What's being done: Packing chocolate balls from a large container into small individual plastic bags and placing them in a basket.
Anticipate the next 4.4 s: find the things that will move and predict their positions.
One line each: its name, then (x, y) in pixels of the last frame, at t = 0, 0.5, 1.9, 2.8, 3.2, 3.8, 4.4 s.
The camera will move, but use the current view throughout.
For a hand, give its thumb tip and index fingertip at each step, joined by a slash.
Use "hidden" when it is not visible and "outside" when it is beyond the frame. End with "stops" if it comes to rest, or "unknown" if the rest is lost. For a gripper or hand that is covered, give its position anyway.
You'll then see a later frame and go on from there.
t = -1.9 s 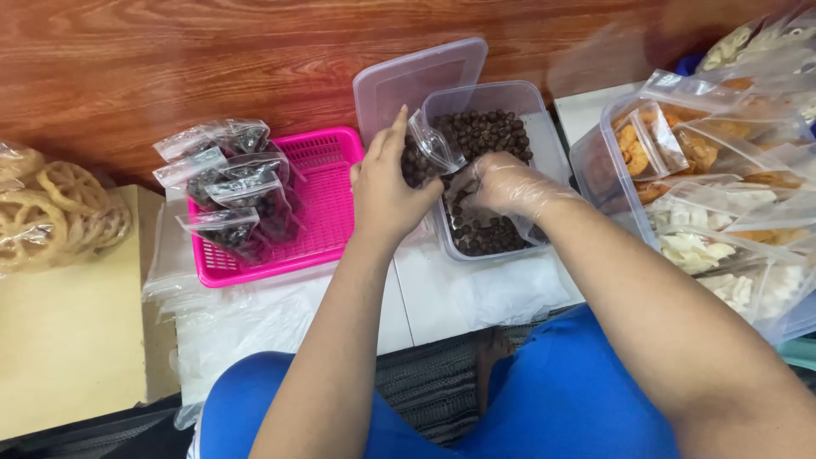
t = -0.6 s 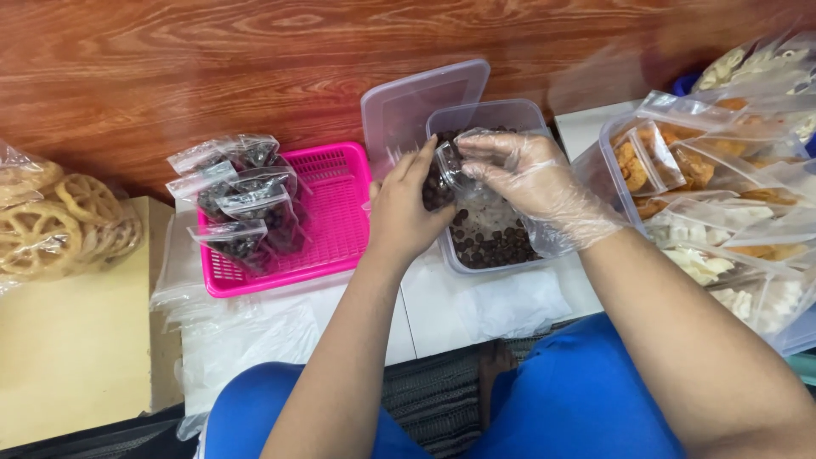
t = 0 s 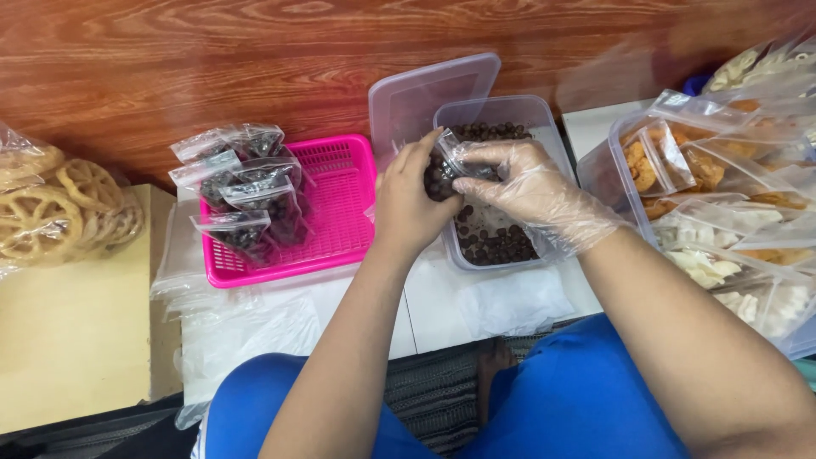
small zip bag of chocolate balls: (445, 172) (440, 189) (449, 193) (441, 208) (433, 202) (434, 187) (436, 192)
left hand: (458, 198)/(441, 128) (472, 196)/(458, 138) (458, 157)/(470, 142) (458, 161)/(454, 131) (458, 174)/(457, 160) (459, 186)/(456, 150) (450, 166)/(450, 158)
right hand: (453, 185)/(450, 158) (465, 189)/(457, 164) (465, 185)/(460, 161) (455, 168)/(451, 153) (461, 185)/(458, 152) (465, 179)/(463, 158) (462, 176)/(479, 108)

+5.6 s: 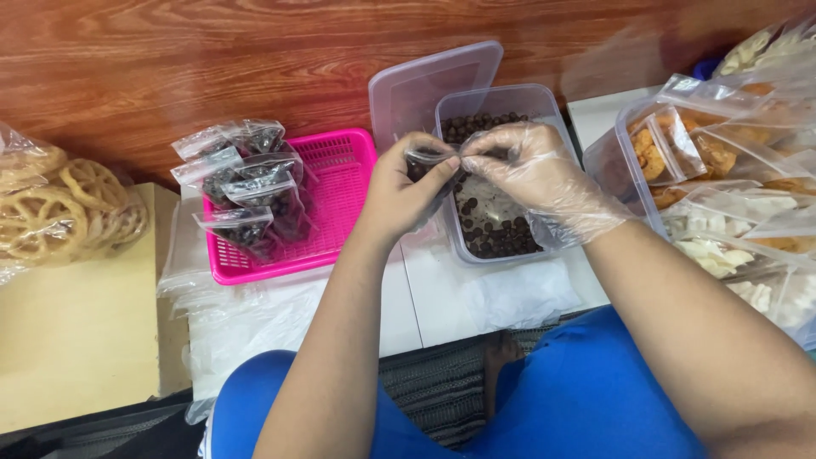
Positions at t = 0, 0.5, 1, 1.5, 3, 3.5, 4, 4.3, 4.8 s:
small zip bag of chocolate balls: (433, 172) (442, 162) (434, 175) (411, 187) (333, 214) (341, 221) (330, 222) (312, 229) (274, 232)
small zip bag of chocolate balls: (242, 233) (242, 233) (242, 233) (242, 233) (242, 233) (242, 233) (242, 233) (255, 222) (238, 233)
left hand: (456, 161)/(449, 150) (451, 153)/(446, 127) (433, 151)/(434, 145) (405, 179)/(406, 165) (322, 230)/(319, 212) (321, 227)/(323, 216) (300, 234)/(295, 213) (238, 268)/(233, 242) (218, 269)/(192, 232)
right hand: (464, 164)/(461, 152) (471, 144)/(469, 133) (461, 152)/(457, 140) (430, 161)/(420, 155) (337, 198)/(332, 195) (337, 207)/(332, 202) (326, 210)/(325, 203) (311, 213)/(308, 205) (274, 223)/(268, 219)

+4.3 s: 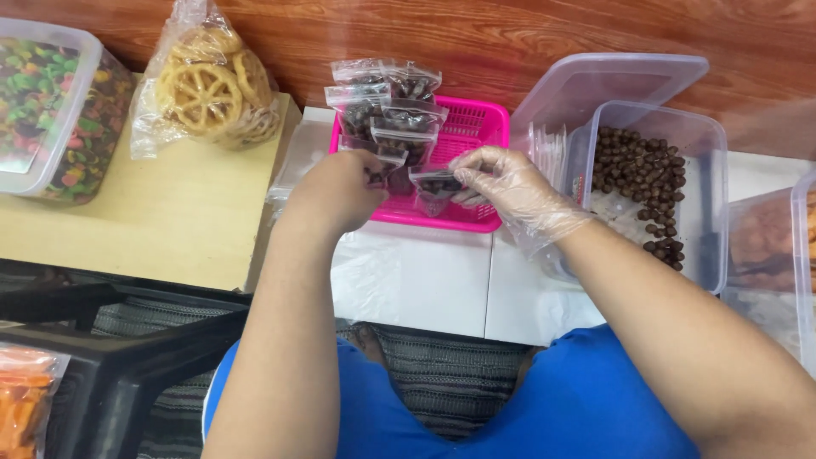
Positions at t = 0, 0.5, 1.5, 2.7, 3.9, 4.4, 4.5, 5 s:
small zip bag of chocolate balls: (435, 187) (393, 179) (396, 193) (401, 177) (392, 194) (425, 201) stops
small zip bag of chocolate balls: (379, 163) (360, 168) (370, 166) (368, 176) (355, 191) stops
left hand: (380, 200)/(378, 175) (362, 195)/(343, 152) (349, 208)/(351, 126) (361, 205)/(354, 136) (479, 212)/(460, 173) (528, 230)/(534, 204) (529, 227)/(531, 202) (524, 222)/(525, 219)
right hand: (456, 172)/(455, 164) (416, 170)/(410, 164) (428, 196)/(432, 150) (421, 171)/(428, 137) (499, 159)/(504, 115) (586, 151)/(603, 111) (599, 157)/(615, 119) (616, 174)/(625, 138)

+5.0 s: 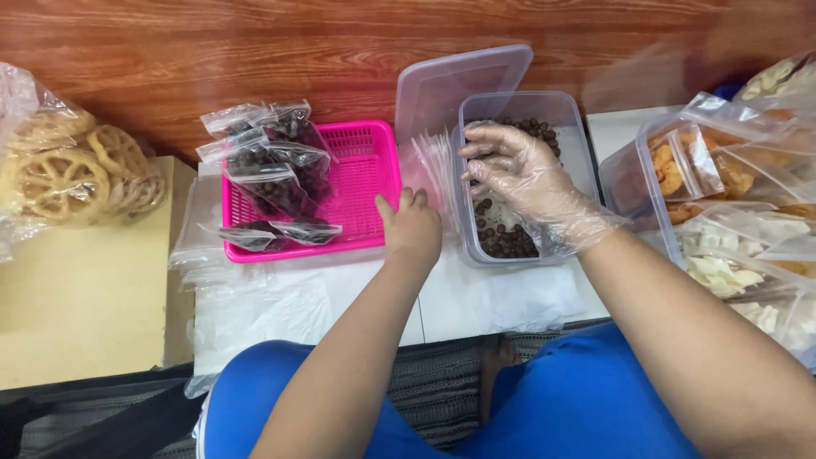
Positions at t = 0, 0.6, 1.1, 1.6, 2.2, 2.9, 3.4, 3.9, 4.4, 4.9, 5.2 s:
small clear zip bag: hidden hidden (420, 172) (422, 173) (422, 188) (424, 193) (425, 194) (423, 189) (424, 191) (431, 184) (431, 186)
left hand: (426, 225)/(429, 221) (431, 231)/(433, 230) (426, 214)/(424, 201) (409, 220)/(427, 186) (425, 194)/(417, 182) (429, 194)/(418, 178) (418, 192)/(418, 186) (408, 164)/(410, 162) (392, 237)/(394, 224) (403, 284)/(383, 254) (417, 267)/(403, 242)
right hand: (468, 166)/(467, 132) (452, 166)/(448, 135) (434, 168)/(429, 139) (437, 165)/(431, 138) (439, 202)/(430, 178) (432, 204)/(429, 184) (437, 197)/(441, 193) (442, 195)/(432, 192) (455, 199)/(448, 198) (468, 199)/(453, 199) (466, 206)/(452, 204)

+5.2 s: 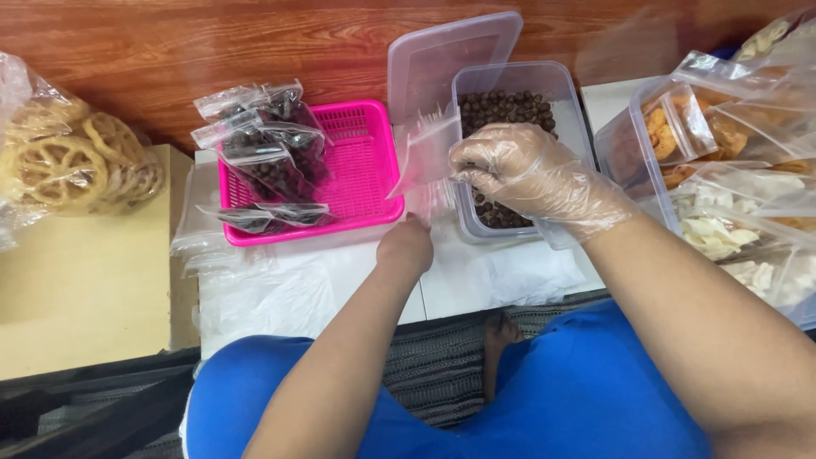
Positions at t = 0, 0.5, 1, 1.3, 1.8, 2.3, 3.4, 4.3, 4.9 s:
small clear zip bag: (427, 154) (439, 153) (450, 148) (436, 151) (437, 169) (447, 165) (400, 162) (459, 152) (464, 150)
left hand: (417, 244)/(403, 221) (424, 257)/(406, 222) (382, 256)/(384, 252) (424, 151)/(365, 131) (454, 129)/(395, 144) (451, 110)/(417, 89) (481, 211)/(492, 130) (438, 199)/(446, 119) (449, 194)/(447, 104)
right hand: (462, 173)/(449, 171) (480, 174)/(466, 171) (498, 173)/(485, 175) (483, 195)/(464, 190) (440, 230)/(442, 225) (466, 210)/(464, 213) (460, 181)/(452, 186) (499, 151)/(472, 143) (508, 130)/(478, 130)

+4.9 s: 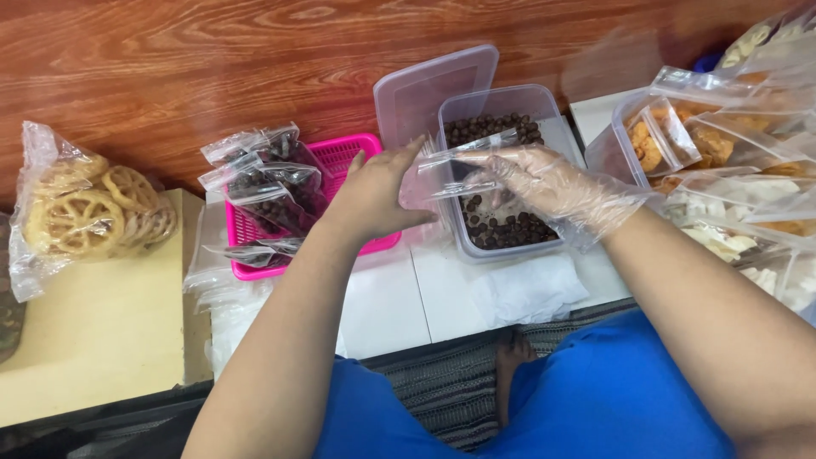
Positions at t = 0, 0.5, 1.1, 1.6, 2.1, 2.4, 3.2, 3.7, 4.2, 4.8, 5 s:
small clear zip bag: (446, 177) (448, 183) (450, 180) (445, 186) (448, 188) (453, 187) (463, 180) (444, 175) (442, 176) (451, 178) (452, 174)
left hand: (435, 220)/(428, 136) (469, 216)/(460, 146) (461, 224)/(456, 145) (457, 218)/(452, 161) (461, 212)/(449, 166) (465, 213)/(457, 161) (474, 211)/(464, 152) (455, 201)/(441, 147) (454, 203)/(441, 148) (468, 205)/(457, 147) (467, 202)/(455, 142)
right hand: (484, 157)/(458, 157) (462, 185)/(443, 184) (496, 244)/(490, 205) (488, 218)/(484, 205) (485, 204)/(481, 190) (485, 192)/(483, 167) (497, 192)/(479, 155) (476, 222)/(467, 183) (479, 218)/(475, 201) (478, 182)/(465, 154) (481, 174)/(473, 150)

